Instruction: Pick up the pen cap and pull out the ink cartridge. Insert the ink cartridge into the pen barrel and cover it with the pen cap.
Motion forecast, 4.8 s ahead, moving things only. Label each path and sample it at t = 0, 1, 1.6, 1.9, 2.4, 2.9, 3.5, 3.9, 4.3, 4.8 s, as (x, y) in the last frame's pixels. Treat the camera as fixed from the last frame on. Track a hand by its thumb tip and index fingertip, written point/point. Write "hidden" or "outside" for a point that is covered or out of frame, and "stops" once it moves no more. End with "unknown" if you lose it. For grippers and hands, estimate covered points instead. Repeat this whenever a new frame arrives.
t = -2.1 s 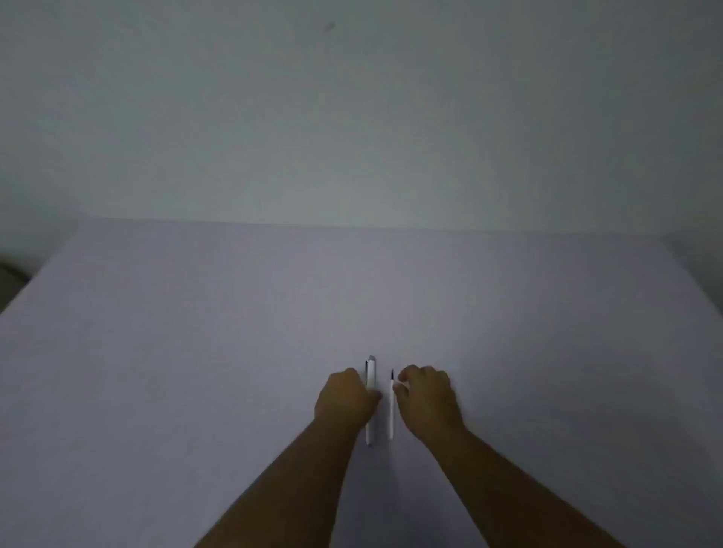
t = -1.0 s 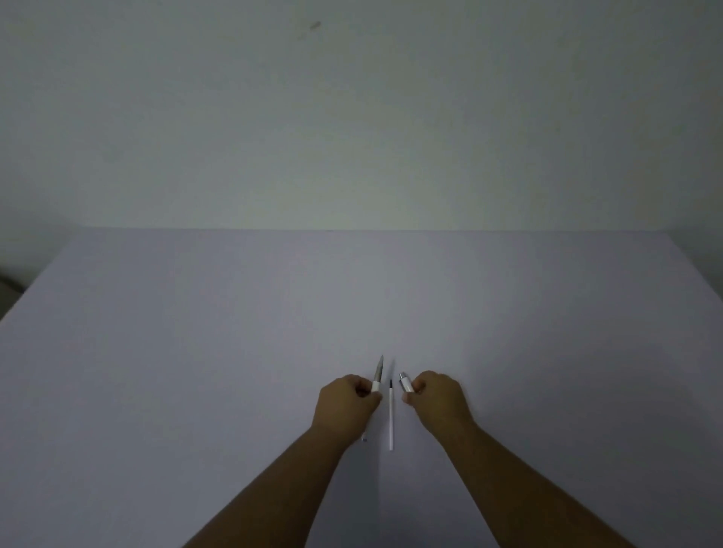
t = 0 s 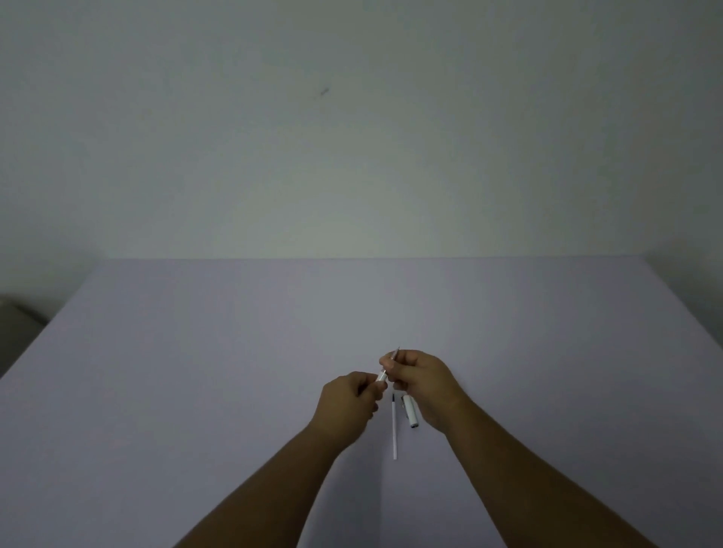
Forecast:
white pen barrel: (377, 384) (373, 378) (373, 376) (374, 375) (374, 375) (372, 376) (377, 381) (380, 395) (381, 398) (388, 396)
silver pen tip section: (390, 363) (389, 360) (389, 357) (390, 356) (389, 357) (388, 355) (408, 331) (427, 403) (419, 411) (419, 410)
clear ink cartridge with black ink: hidden hidden hidden hidden hidden hidden (387, 379) (388, 377) (397, 368) (405, 371)
left hand: (376, 376)/(380, 382) (373, 368)/(372, 371) (373, 366)/(372, 368) (373, 364)/(373, 366) (373, 365)/(373, 367) (372, 366)/(370, 369) (375, 376)/(387, 369) (381, 391)/(392, 386) (382, 394)/(391, 389) (389, 392)/(397, 389)
right hand: (385, 363)/(378, 363) (383, 357)/(379, 353) (381, 353)/(379, 352) (384, 351)/(379, 348) (382, 346)/(381, 355) (383, 355)/(375, 348) (406, 327)/(409, 317) (431, 407)/(426, 413) (427, 404)/(424, 408) (416, 380)/(413, 383)

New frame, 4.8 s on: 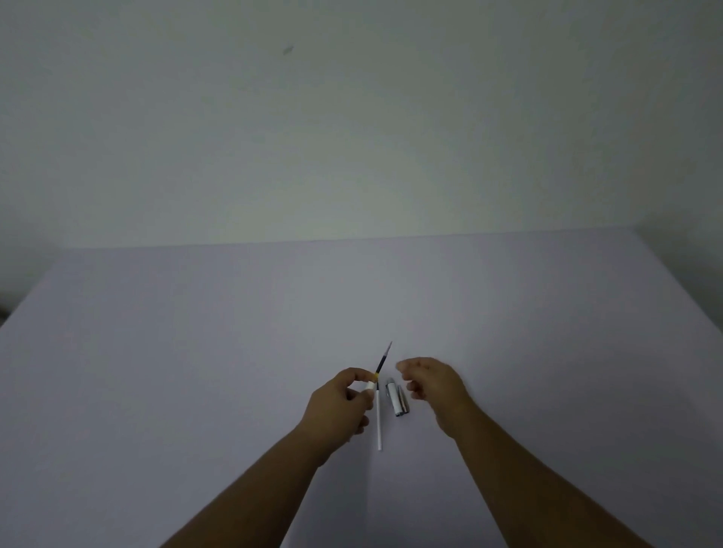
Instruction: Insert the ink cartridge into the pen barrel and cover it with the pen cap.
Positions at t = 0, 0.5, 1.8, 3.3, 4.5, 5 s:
white pen barrel: (369, 389) (370, 392) (336, 418) (347, 410) (347, 415) (339, 413)
silver pen tip section: (403, 400) (403, 400) hidden (400, 395) (367, 364) (353, 367)
white ink cartridge: (378, 417) (378, 417) (368, 409) (357, 381) (358, 383) hidden
clear ink cartridge with black ink: (376, 375) (425, 386) (414, 429) stops
left hand: (370, 384)/(379, 381) (370, 391)/(370, 375) (344, 403)/(343, 397) (355, 395)/(362, 376) (355, 402)/(361, 400) (347, 393)/(350, 391)
right hand: (400, 369)/(397, 371) (424, 372)/(424, 382) (374, 412)/(378, 411) (402, 389)/(411, 401) (367, 358)/(358, 356) (343, 361)/(351, 374)

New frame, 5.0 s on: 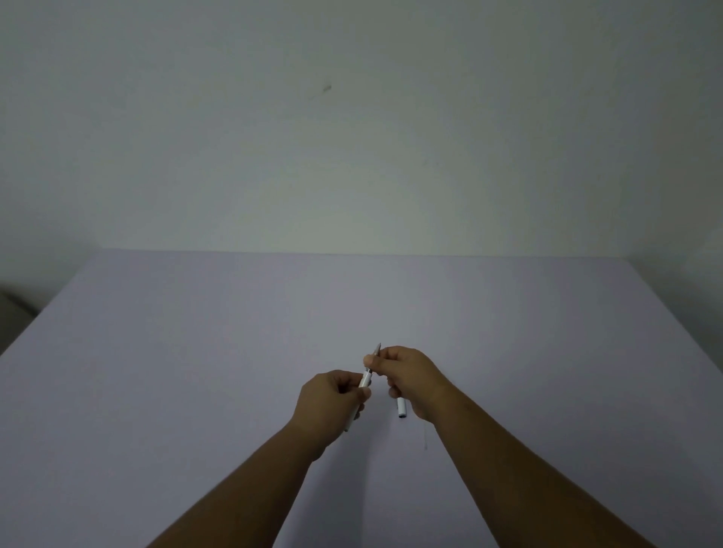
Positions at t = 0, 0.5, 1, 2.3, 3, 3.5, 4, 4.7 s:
white pen barrel: (357, 402) (359, 400) (365, 403) (368, 381) (375, 382) (372, 408) (366, 415) (372, 419)
white pen cap with clip: (401, 403) (401, 403) (401, 403) (401, 403) (401, 403) (401, 403) (394, 379) (379, 368)
silver pen tip section: (374, 358) (375, 358) (383, 360) (379, 354) (384, 356) (377, 365) (373, 373) hidden
left hand: (365, 385)/(368, 383) (368, 385)/(369, 381) (375, 387)/(373, 384) (376, 380)/(371, 376) (383, 382)/(376, 381) (378, 391)/(380, 400) (373, 399)/(374, 404) (379, 400)/(380, 407)
right hand: (363, 355)/(369, 367) (366, 345)/(369, 359) (366, 351)/(381, 368) (368, 346)/(371, 354) (376, 348)/(380, 360) (395, 352)/(397, 364) (392, 365)/(393, 375) (372, 366)/(373, 368)

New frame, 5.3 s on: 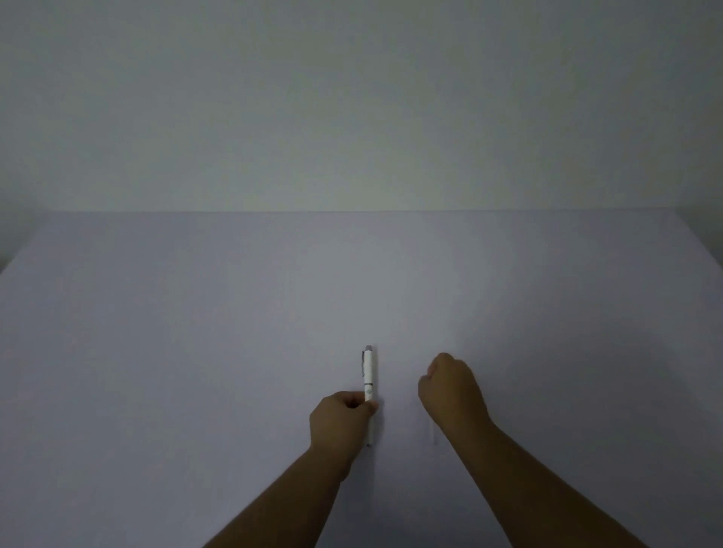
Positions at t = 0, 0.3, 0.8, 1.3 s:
clear ink cartridge with black ink: (433, 414) (419, 398) (401, 400) (402, 401)
left hand: (373, 393)/(371, 392) (384, 397)/(377, 398) (388, 399)/(378, 402) (382, 398)/(378, 401)
right hand: (432, 375)/(432, 376) (419, 388)/(418, 386) (400, 382)/(401, 379) (401, 381)/(403, 379)

